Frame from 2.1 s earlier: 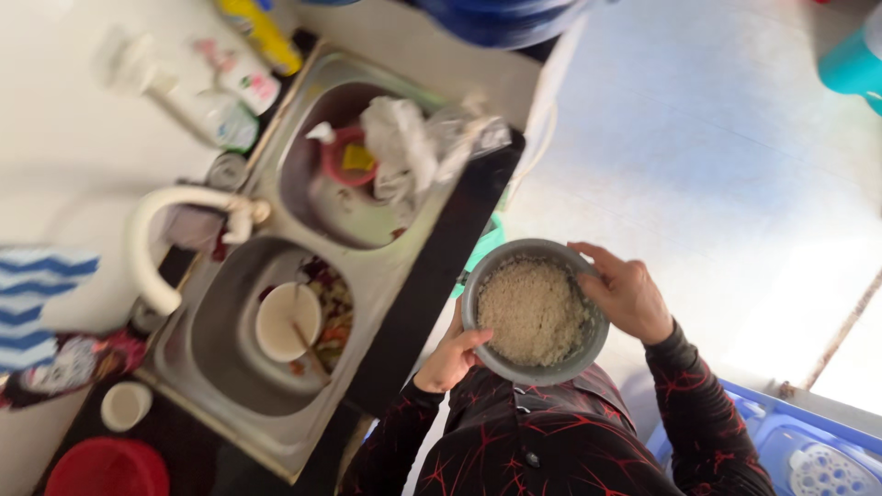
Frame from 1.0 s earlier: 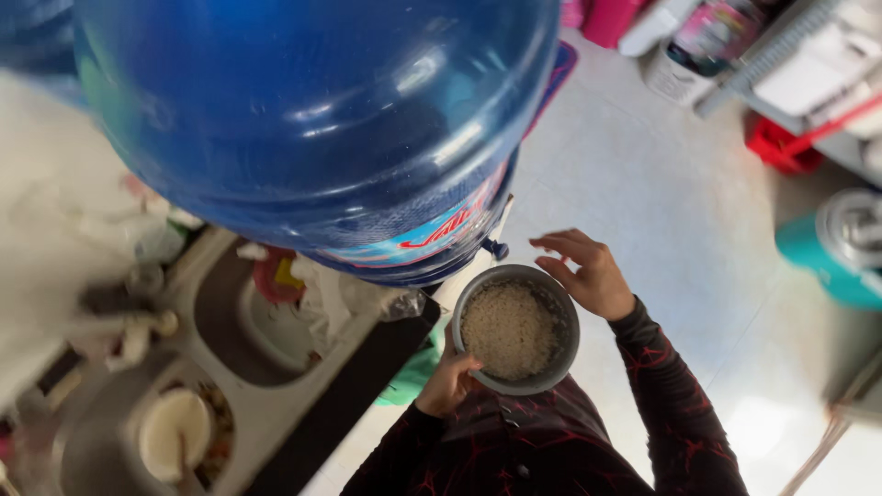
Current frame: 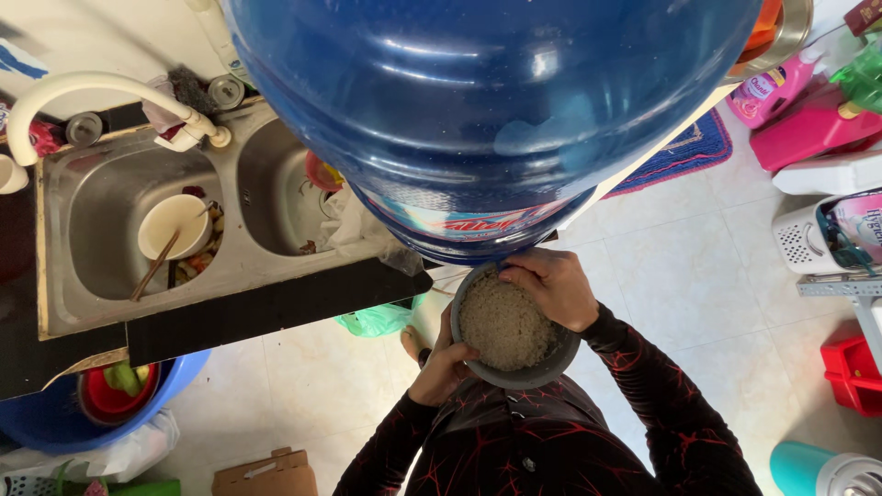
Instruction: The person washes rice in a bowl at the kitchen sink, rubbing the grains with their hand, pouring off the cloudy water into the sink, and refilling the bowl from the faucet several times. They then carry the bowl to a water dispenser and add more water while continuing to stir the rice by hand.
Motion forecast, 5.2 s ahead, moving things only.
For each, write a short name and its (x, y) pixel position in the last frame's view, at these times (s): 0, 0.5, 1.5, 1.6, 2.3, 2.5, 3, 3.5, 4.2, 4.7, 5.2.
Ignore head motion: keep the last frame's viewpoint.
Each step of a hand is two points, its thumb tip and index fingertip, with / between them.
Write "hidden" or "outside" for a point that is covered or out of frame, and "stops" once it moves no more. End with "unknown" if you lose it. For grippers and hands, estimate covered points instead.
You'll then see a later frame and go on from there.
right hand: (507, 275)/(507, 261) (508, 275)/(507, 265) (507, 274)/(505, 266) (506, 275)/(505, 266) (504, 274)/(504, 266) (504, 273)/(504, 266) (503, 271)/(503, 266) (504, 271)/(504, 268) (500, 274)/(503, 269) (502, 271)/(503, 267) (539, 278)/(528, 268)

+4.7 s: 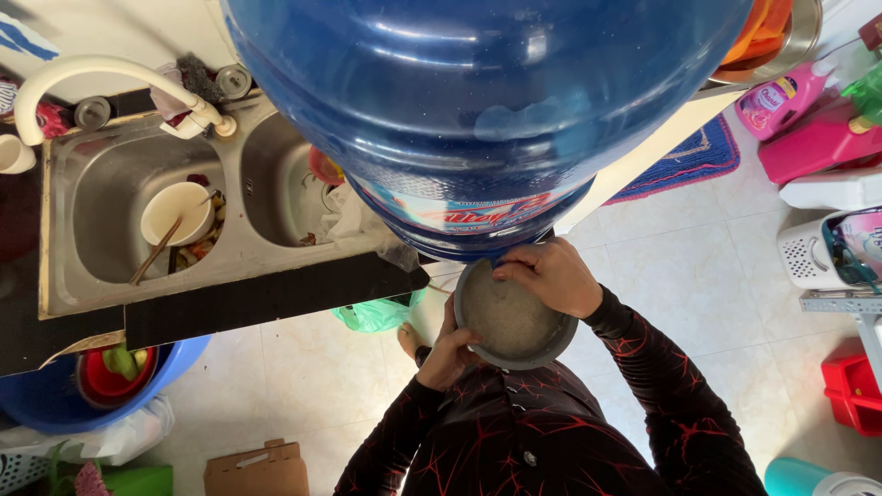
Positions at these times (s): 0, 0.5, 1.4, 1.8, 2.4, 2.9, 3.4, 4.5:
gray bowl of rice: (515, 309) (516, 311) (529, 334) (518, 352) (514, 353) (519, 348) stops
left hand: (473, 337)/(464, 289) (475, 338)/(465, 289) (482, 361)/(475, 308) (465, 377)/(465, 319) (466, 378)/(464, 320) (470, 374)/(464, 317) stops
right hand: (501, 272)/(502, 267) (537, 280)/(527, 269) (536, 370)/(507, 346) (507, 395)/(499, 392) (548, 359)/(536, 343) (525, 384)/(499, 374) (553, 389)/(529, 383) (524, 391)/(480, 365)

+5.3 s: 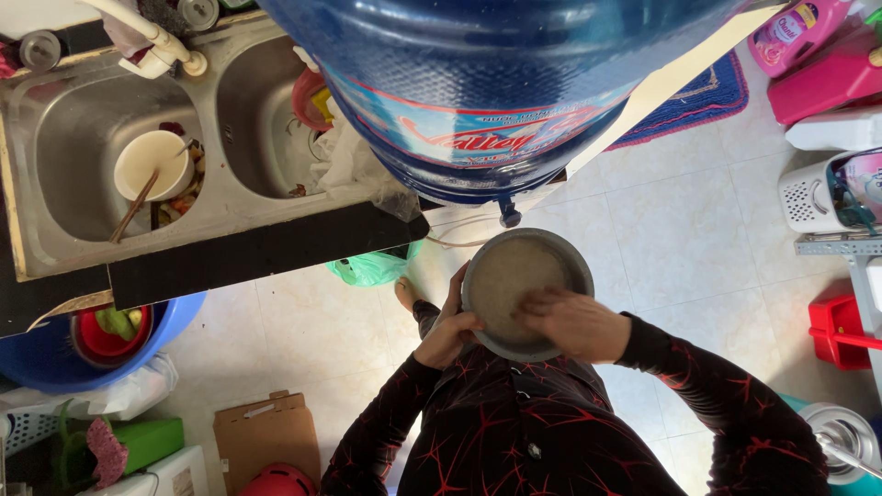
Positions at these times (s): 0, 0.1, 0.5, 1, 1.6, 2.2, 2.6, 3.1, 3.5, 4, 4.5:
gray bowl of rice: (528, 295) (528, 294) (530, 293) (537, 292) (544, 291) (544, 288) (543, 287) (545, 293) (536, 296) (492, 305) (383, 334)
left hand: (477, 322)/(470, 264) (478, 321)/(471, 263) (480, 319)/(473, 263) (491, 321)/(477, 262) (495, 321)/(481, 262) (496, 319)/(481, 260) (496, 317)/(480, 259) (494, 320)/(484, 261) (487, 325)/(477, 267) (456, 358)/(433, 296) (370, 394)/(337, 354)
right hand: (559, 340)/(516, 316) (566, 341)/(527, 317) (537, 329)/(510, 311) (549, 287)/(522, 268) (560, 306)/(532, 287) (561, 302)/(534, 286) (565, 293)/(535, 277) (537, 295)/(507, 267) (559, 302)/(526, 277) (508, 328)/(469, 313) (403, 360)/(362, 353)

